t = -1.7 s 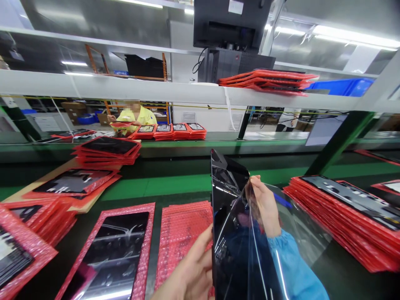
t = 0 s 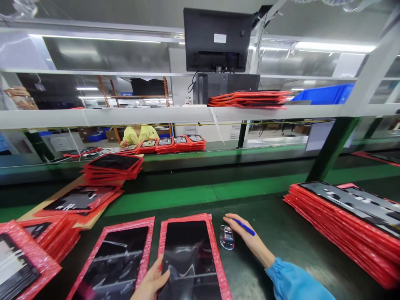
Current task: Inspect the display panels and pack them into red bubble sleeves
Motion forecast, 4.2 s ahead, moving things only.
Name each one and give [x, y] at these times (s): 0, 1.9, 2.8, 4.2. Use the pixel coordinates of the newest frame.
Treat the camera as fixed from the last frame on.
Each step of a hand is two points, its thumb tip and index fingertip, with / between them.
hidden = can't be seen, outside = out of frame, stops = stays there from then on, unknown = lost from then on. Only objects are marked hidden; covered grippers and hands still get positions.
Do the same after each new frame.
blue pen: [244, 227] [226, 270] [229, 279] [233, 243]
display panel: [189, 262] [102, 294] [94, 276] [94, 276]
display panel: hidden [186, 271] [187, 274] [167, 224]
red bubble sleeve: [190, 260] [105, 291] [93, 275] [93, 275]
left hand: [170, 265]/[175, 253] [94, 267]/[90, 256] [167, 260]/[165, 257] [149, 206]/[141, 190]
right hand: [232, 219]/[228, 215] [212, 260]/[211, 264] [203, 277]/[217, 288] [196, 246]/[186, 229]

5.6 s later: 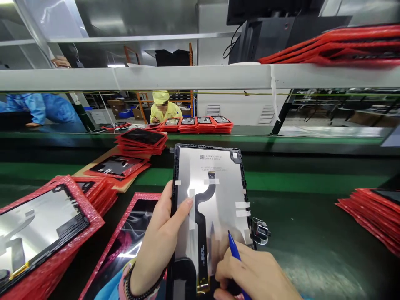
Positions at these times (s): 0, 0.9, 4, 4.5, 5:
blue pen: hidden [228, 268] [348, 281] [297, 291] [336, 288]
display panel: [211, 221] [217, 222] [247, 218] [205, 202] [195, 215]
left hand: [190, 194]/[183, 172] [203, 195]/[198, 176] [186, 186]/[187, 186] [149, 182]/[152, 180] [143, 183]/[143, 185]

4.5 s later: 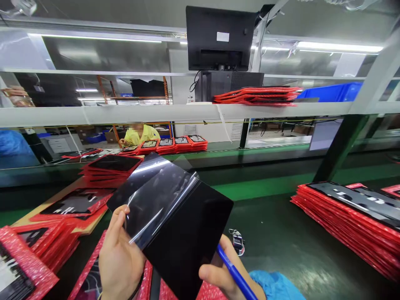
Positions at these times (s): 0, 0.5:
blue pen: [235, 274] [264, 265]
display panel: [172, 221] [163, 235]
left hand: [118, 213]/[122, 210] [111, 215]/[111, 217]
right hand: [203, 280]/[191, 229] [223, 249]/[213, 242]

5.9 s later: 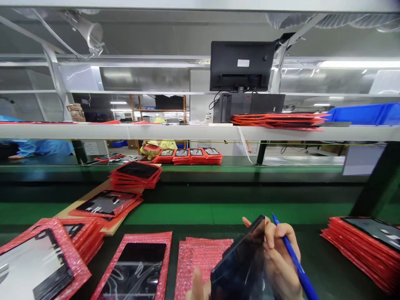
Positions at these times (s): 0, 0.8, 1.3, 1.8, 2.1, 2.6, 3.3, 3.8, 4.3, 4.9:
blue pen: [294, 257] [273, 242] [268, 238] [277, 239] [280, 241] [279, 240] [266, 237] [274, 267] outside outside
display panel: [244, 271] [232, 278] [228, 288] [233, 294] [228, 290] [228, 291] [236, 297] outside outside outside
red bubble sleeve: [200, 271] [200, 271] [200, 271] [200, 271] [200, 271] [200, 271] [200, 271] [200, 271] [200, 271] outside
right hand: [267, 241]/[278, 238] [246, 235]/[250, 220] [244, 236]/[245, 218] [250, 235]/[253, 222] [251, 229]/[262, 231] [246, 217]/[253, 227] [242, 229]/[250, 217] [255, 252]/[255, 251] [260, 270]/[254, 259] outside

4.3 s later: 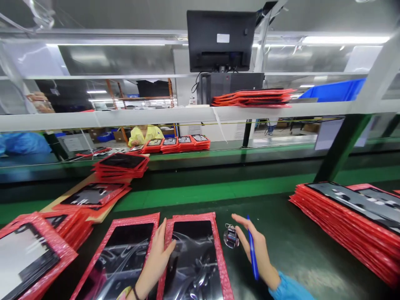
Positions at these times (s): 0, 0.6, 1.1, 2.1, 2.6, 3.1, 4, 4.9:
blue pen: [252, 248] [224, 272] [235, 269] hidden hidden [269, 245] [236, 229] [238, 238]
display panel: [193, 262] [179, 263] [112, 269] hidden hidden [107, 246] stops
display panel: hidden hidden [204, 228] [204, 228] [204, 228] [197, 225] [177, 217] [177, 218]
red bubble sleeve: [194, 260] [185, 260] [117, 268] hidden hidden [106, 243] stops
left hand: [176, 239]/[166, 221] [170, 251]/[167, 241] [105, 251]/[108, 244] unknown
right hand: [233, 230]/[229, 223] [215, 277]/[206, 272] [228, 252]/[216, 249] unknown

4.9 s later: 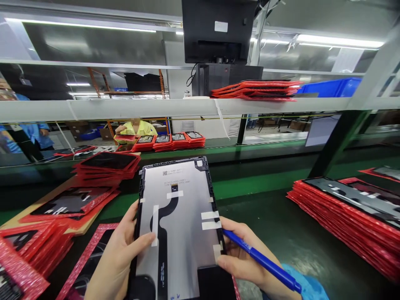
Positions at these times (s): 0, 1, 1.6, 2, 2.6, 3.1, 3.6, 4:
blue pen: [259, 258] [262, 234] [245, 243] [207, 274] [199, 283] [195, 284] [237, 256] [240, 252]
display panel: [179, 233] [183, 233] [179, 227] [182, 239] [185, 237] [186, 236] [184, 242] [180, 241]
left hand: [162, 225]/[150, 197] [161, 221]/[151, 196] [151, 216]/[141, 197] [164, 217]/[157, 198] [167, 216]/[160, 197] [170, 216]/[162, 197] [163, 216]/[156, 196] [158, 216]/[150, 194]
right hand: [217, 261]/[200, 229] [221, 221]/[218, 220] [219, 215]/[218, 199] [194, 299]/outside [184, 295]/outside [189, 287]/outside [210, 274]/[225, 275] [212, 268]/[224, 273]

